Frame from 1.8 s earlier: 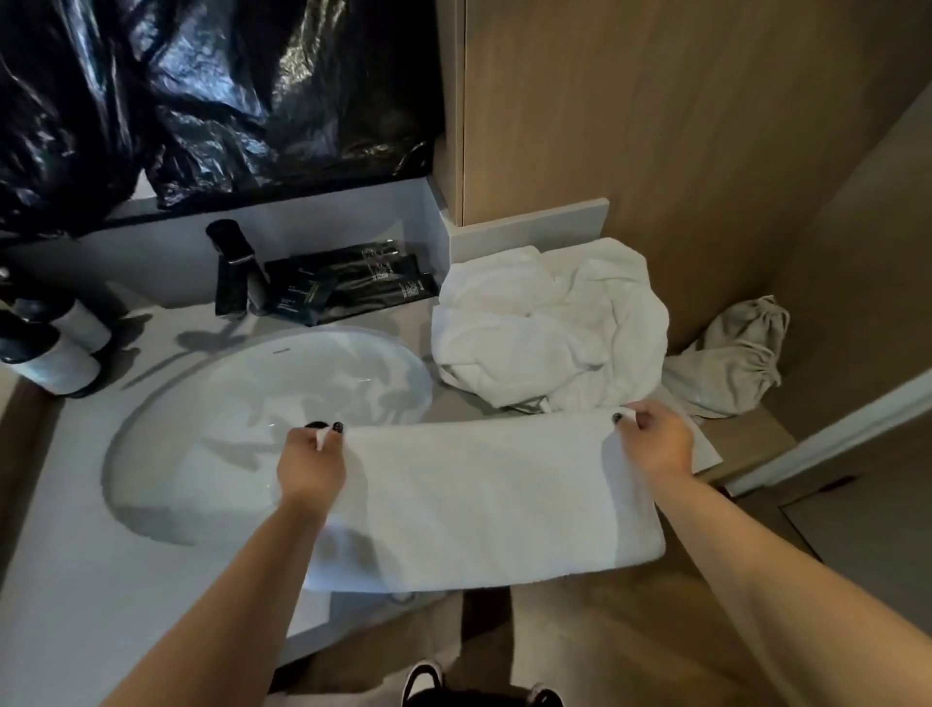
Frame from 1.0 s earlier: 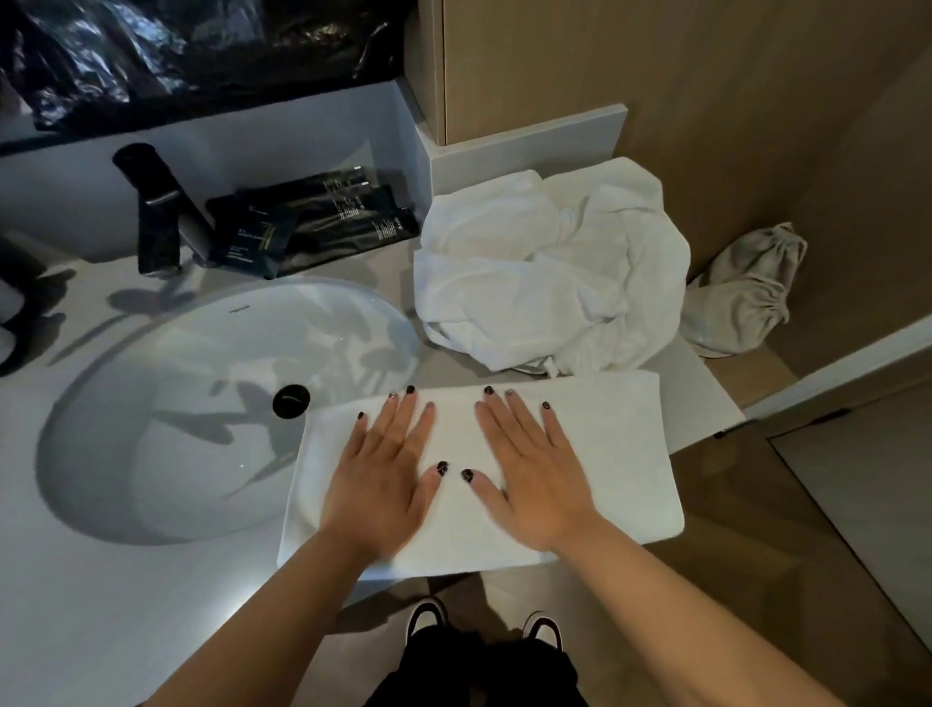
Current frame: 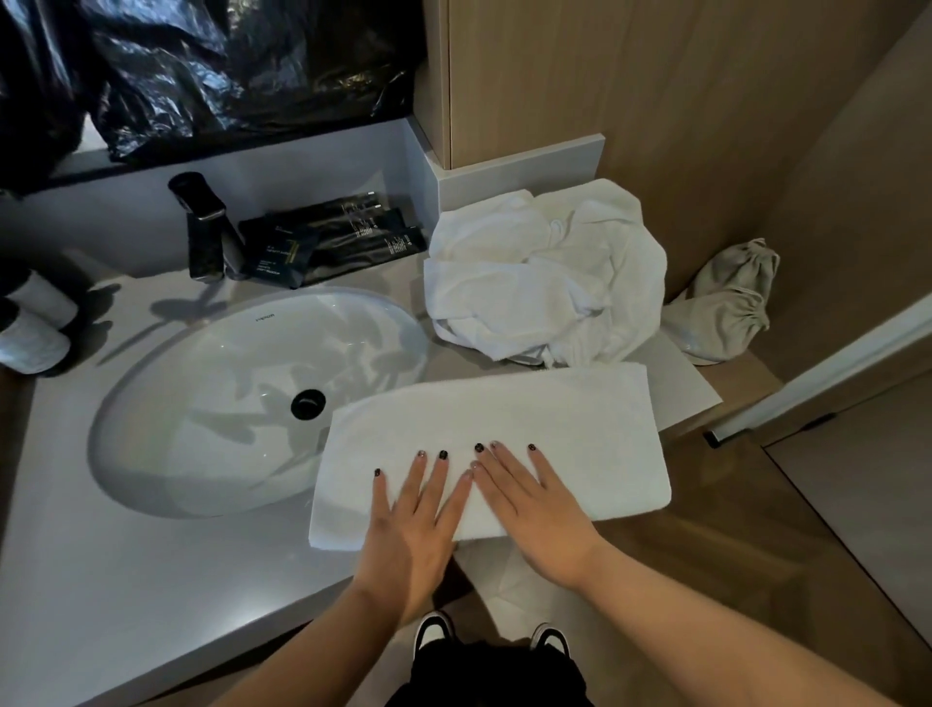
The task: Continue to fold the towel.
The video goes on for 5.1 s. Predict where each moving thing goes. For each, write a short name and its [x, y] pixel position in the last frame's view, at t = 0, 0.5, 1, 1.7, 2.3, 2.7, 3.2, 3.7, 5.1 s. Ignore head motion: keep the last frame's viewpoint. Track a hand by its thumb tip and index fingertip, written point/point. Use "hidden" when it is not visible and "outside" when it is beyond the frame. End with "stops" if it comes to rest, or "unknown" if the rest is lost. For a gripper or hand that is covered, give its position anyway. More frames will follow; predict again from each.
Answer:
white folded hand towel: [492, 445] [492, 441] [494, 435] [486, 434] [490, 431] [476, 431] [483, 426] [500, 430] [452, 470]
left hand: [440, 567]/[453, 484] [331, 541]/[372, 496] [324, 454]/[326, 458] [341, 422]/[330, 434] [445, 415]/[441, 376] [436, 421]/[423, 387] [398, 404]/[383, 394] [462, 425]/[446, 381] [381, 482]/[354, 460]
right hand: [522, 529]/[489, 478] [638, 476]/[600, 428] [668, 444]/[659, 433] [633, 393]/[645, 414] [538, 435]/[528, 402] [494, 426]/[501, 376] [560, 415]/[566, 368] [560, 427]/[570, 382] [505, 434]/[492, 405]

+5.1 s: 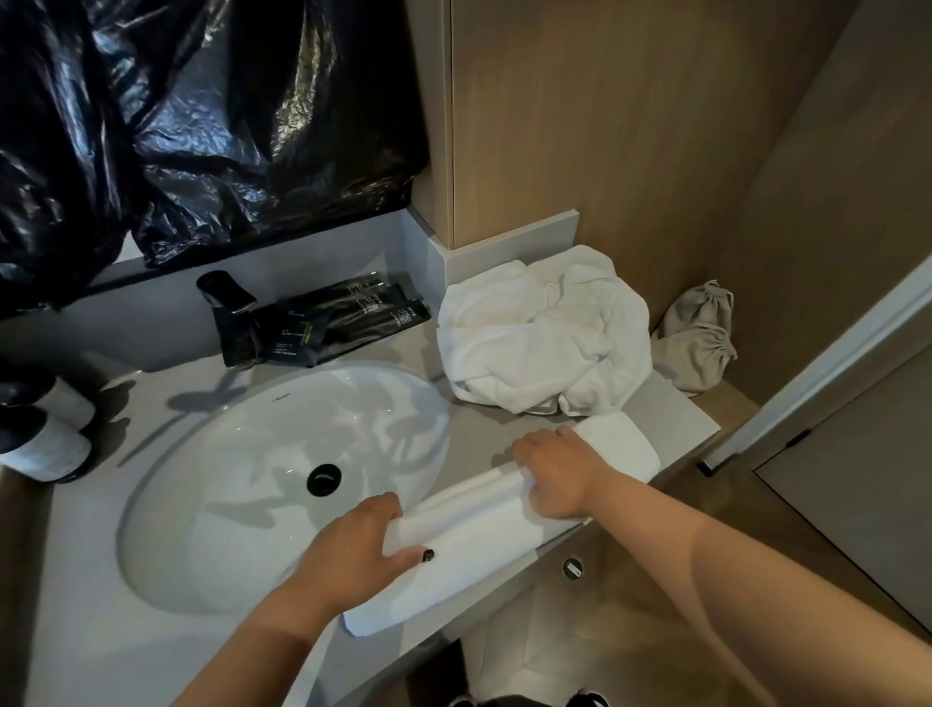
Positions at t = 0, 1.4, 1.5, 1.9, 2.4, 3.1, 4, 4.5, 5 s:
white folded hand towel: [492, 525] [526, 507] [514, 522] [529, 469] [572, 458] [582, 423] [578, 468] [605, 443] [618, 358]
left hand: [428, 545]/[397, 527] [551, 511]/[530, 408] [579, 491]/[562, 394] [552, 392]/[529, 372] [549, 359]/[528, 292] [560, 325]/[548, 297] [553, 361]/[563, 382] [668, 311]/[656, 253] [689, 173]/[652, 137]
right hand: [535, 482]/[517, 457] [617, 454]/[619, 429] [618, 442]/[614, 421] [630, 330]/[676, 304] [580, 266]/[568, 247] [672, 325]/[629, 257] [610, 362]/[607, 336] [627, 284]/[655, 196] [605, 269]/[618, 245]

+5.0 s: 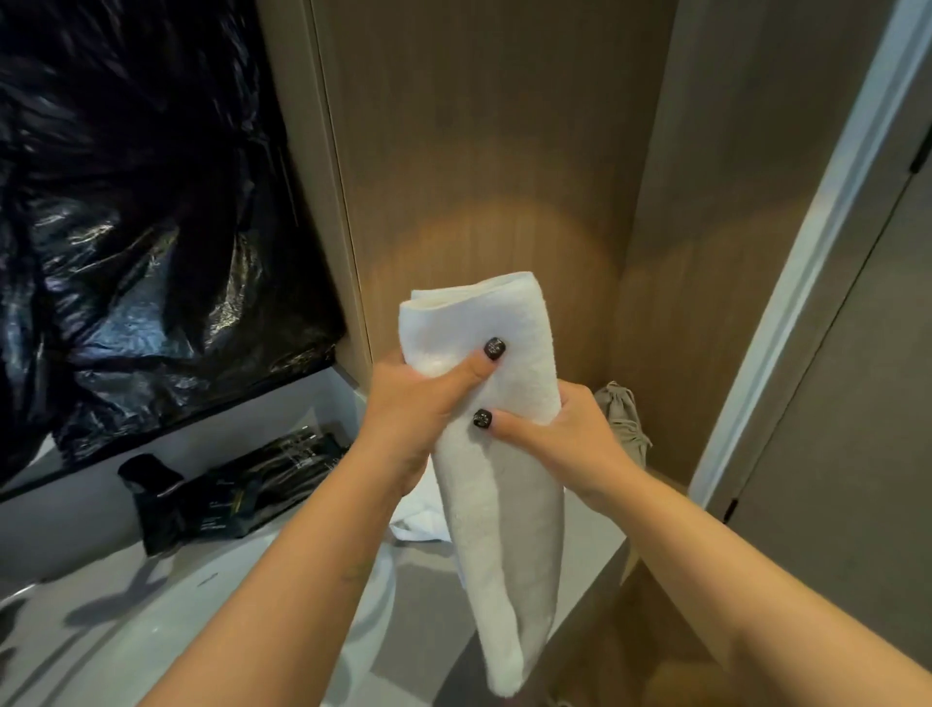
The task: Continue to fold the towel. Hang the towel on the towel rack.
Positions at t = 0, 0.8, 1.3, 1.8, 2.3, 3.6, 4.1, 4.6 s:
white folded hand towel: [498, 481] [500, 385] [661, 262] outside outside outside outside outside
left hand: [507, 351]/[483, 329] [474, 223]/[451, 229] [684, 30]/[648, 71] outside/[881, 47] outside outside outside outside
right hand: [476, 414]/[485, 394] [505, 536]/[518, 520] [675, 194]/[660, 169] outside outside outside unknown

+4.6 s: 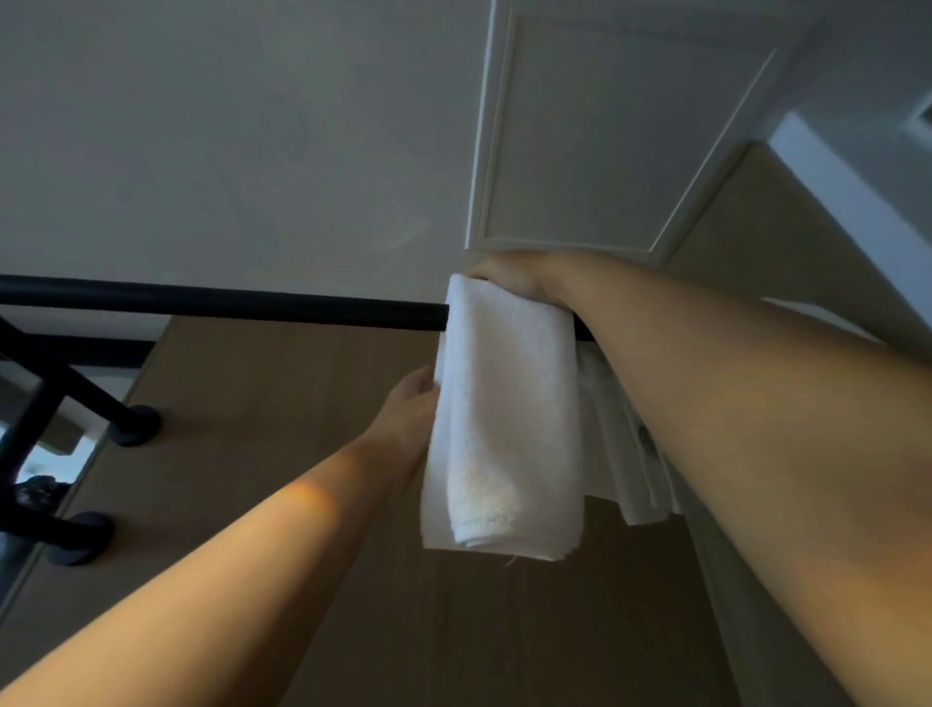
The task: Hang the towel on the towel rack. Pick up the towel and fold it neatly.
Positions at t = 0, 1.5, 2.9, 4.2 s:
white folded hand towel: [510, 401] [508, 369] [510, 368] hidden
left hand: [473, 394]/[460, 380] [491, 397]/[479, 434] outside unknown
right hand: [465, 278]/[470, 303] [534, 394]/[583, 401] outside unknown

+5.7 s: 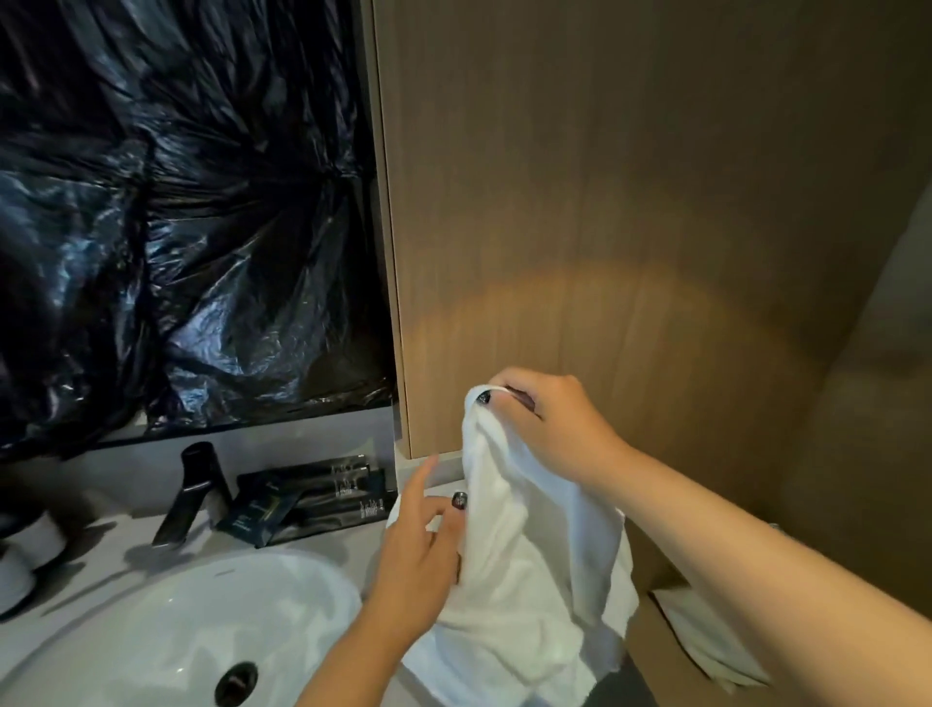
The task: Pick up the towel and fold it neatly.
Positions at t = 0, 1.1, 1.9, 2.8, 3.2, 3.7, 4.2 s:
white crumpled towel: [524, 561] outside hidden hidden hidden outside hidden
left hand: [464, 503]/[450, 457] [445, 610]/[436, 628] outside unknown
right hand: [493, 392]/[487, 413] [766, 398]/[753, 379] outside unknown

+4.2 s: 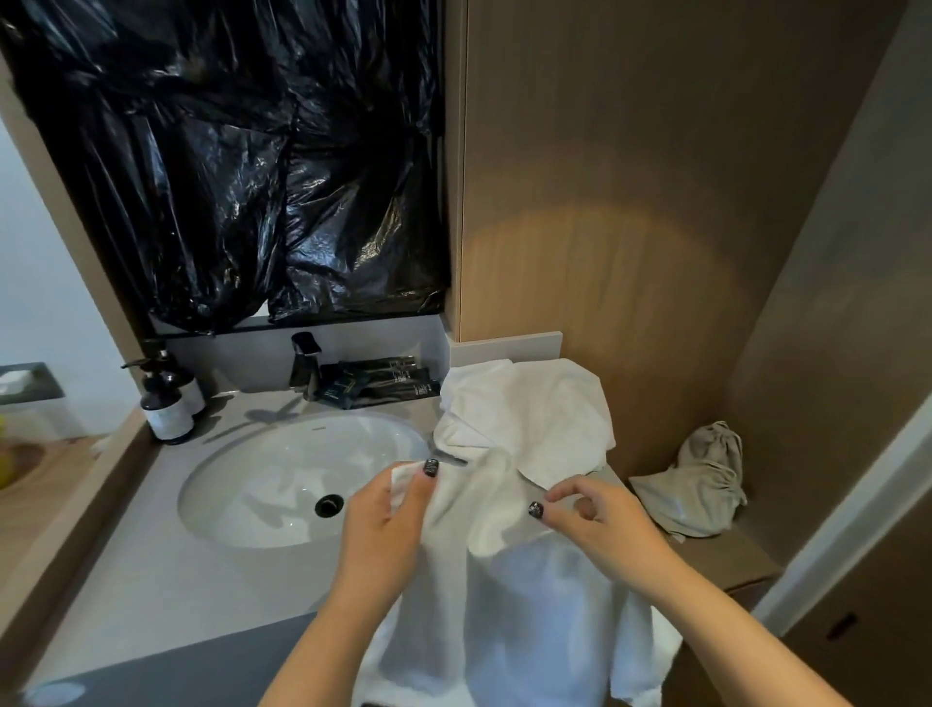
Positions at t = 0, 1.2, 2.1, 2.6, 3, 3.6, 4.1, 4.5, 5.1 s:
white crumpled towel: [510, 598] [566, 623] [533, 640] [463, 646] [504, 647] [552, 628] [557, 607] [513, 612] [423, 605]
left hand: [424, 467]/[441, 480] [467, 484]/[469, 499] [513, 511]/[514, 507] [472, 512]/[488, 521] [475, 527]/[501, 525] [560, 524]/[553, 469] [539, 498]/[551, 444] [509, 527]/[511, 452] [398, 551]/[401, 523]
right hand: [530, 503]/[545, 505] [649, 550]/[659, 556] [563, 543]/[535, 521] [496, 533]/[526, 580] [512, 515]/[504, 545] [561, 468]/[548, 489] [540, 464]/[534, 471] [496, 471]/[478, 458] [379, 431]/[405, 443]

